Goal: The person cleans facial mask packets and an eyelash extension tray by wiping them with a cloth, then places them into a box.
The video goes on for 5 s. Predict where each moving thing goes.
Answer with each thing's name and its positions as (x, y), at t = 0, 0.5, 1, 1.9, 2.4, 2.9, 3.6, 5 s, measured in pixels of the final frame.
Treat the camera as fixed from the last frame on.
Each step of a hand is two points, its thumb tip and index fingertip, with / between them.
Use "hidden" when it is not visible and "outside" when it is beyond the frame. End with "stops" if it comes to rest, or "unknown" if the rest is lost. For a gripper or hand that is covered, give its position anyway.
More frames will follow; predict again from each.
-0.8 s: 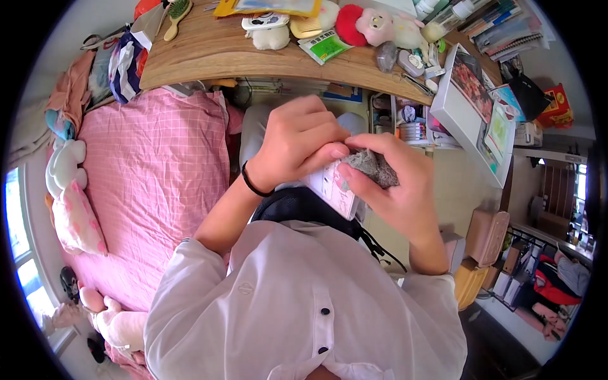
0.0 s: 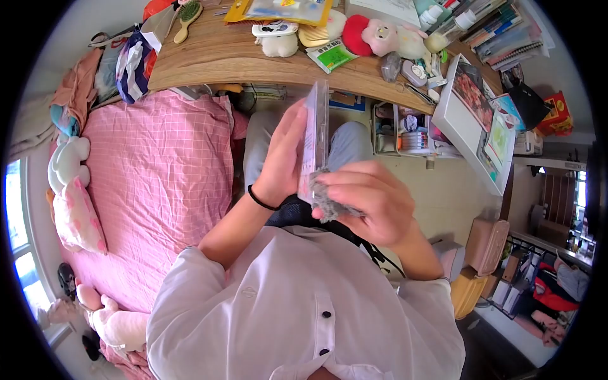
clear plastic eyelash extension tray: (314, 142) (320, 156) (320, 150) (324, 172) (336, 182) (328, 157) (329, 145) (334, 155)
gray cleaning cloth: (331, 198) (352, 169) (341, 201) (373, 190) (355, 132) (346, 117) (309, 148) (334, 116)
left hand: (300, 108)/(312, 98) (310, 109)/(317, 94) (311, 104)/(318, 93) (311, 105)/(341, 121) (320, 131)/(334, 138) (268, 104)/(331, 97) (275, 94)/(342, 89) (285, 113)/(350, 112)
right hand: (318, 206)/(320, 178) (327, 184)/(321, 162) (316, 215)/(307, 200) (344, 214)/(357, 185) (341, 122)/(348, 107) (354, 105)/(380, 77) (330, 157)/(311, 133) (345, 132)/(340, 104)

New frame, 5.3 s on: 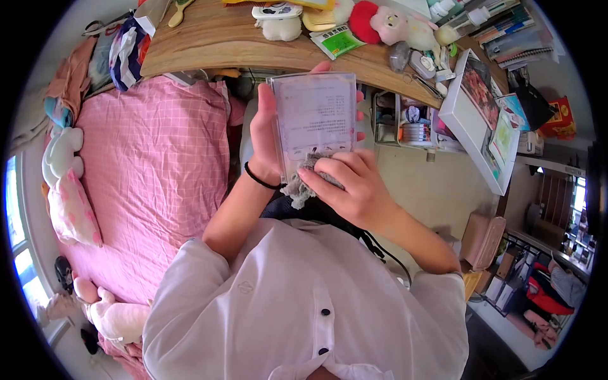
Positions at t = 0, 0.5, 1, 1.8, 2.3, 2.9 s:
clear plastic eyelash extension tray: (315, 126) (323, 135) (324, 141) (329, 132) (468, 106) (478, 125)
gray cleaning cloth: (309, 179) (329, 152) (352, 130) (342, 176) (474, 166) (491, 148)
left hand: (251, 84)/(332, 68) (271, 82)/(345, 79) (274, 86)/(343, 85) (286, 79)/(341, 73) (445, 56)/(442, 60) (476, 110)/(477, 95)
right hand: (321, 188)/(307, 172) (336, 168)/(326, 147) (358, 144)/(353, 122) (352, 184)/(347, 163) (473, 160)/(488, 152) (499, 135)/(495, 143)

